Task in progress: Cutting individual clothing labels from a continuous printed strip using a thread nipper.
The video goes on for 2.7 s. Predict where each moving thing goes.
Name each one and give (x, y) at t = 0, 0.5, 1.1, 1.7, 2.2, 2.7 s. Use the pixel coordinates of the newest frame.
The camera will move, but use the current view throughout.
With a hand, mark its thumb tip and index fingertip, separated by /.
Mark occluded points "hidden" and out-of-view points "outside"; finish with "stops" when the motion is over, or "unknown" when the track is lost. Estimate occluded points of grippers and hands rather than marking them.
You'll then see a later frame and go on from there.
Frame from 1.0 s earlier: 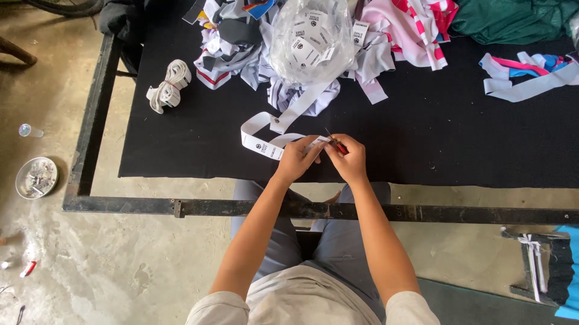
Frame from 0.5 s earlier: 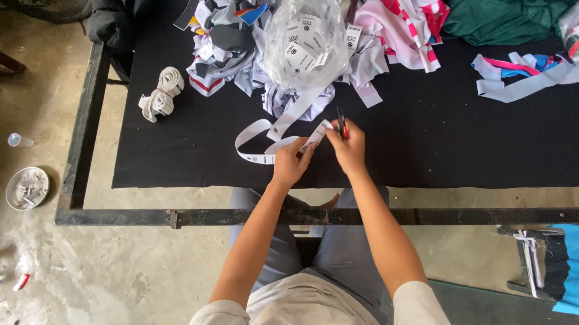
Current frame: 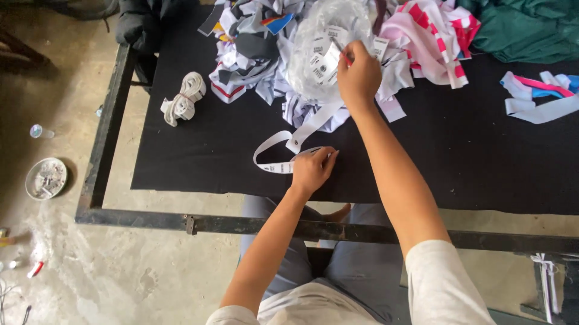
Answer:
red-handled thread nipper: (343, 53) (346, 106) (359, 160) (348, 170) (353, 165) (373, 158)
white printed label strip: (274, 164) (273, 170) (270, 174) (277, 173) (281, 180) (276, 173)
single white clothing label: (329, 61) (344, 72) stops
left hand: (335, 152)/(332, 153) (328, 150)/(323, 149) (311, 160)/(306, 145) (330, 164)/(333, 152) (334, 164)/(335, 152) (307, 157)/(315, 145)
right hand: (344, 55)/(344, 57) (338, 99)/(345, 93) (355, 157)/(357, 156) (339, 168)/(343, 156) (339, 168)/(341, 157) (353, 166)/(354, 157)

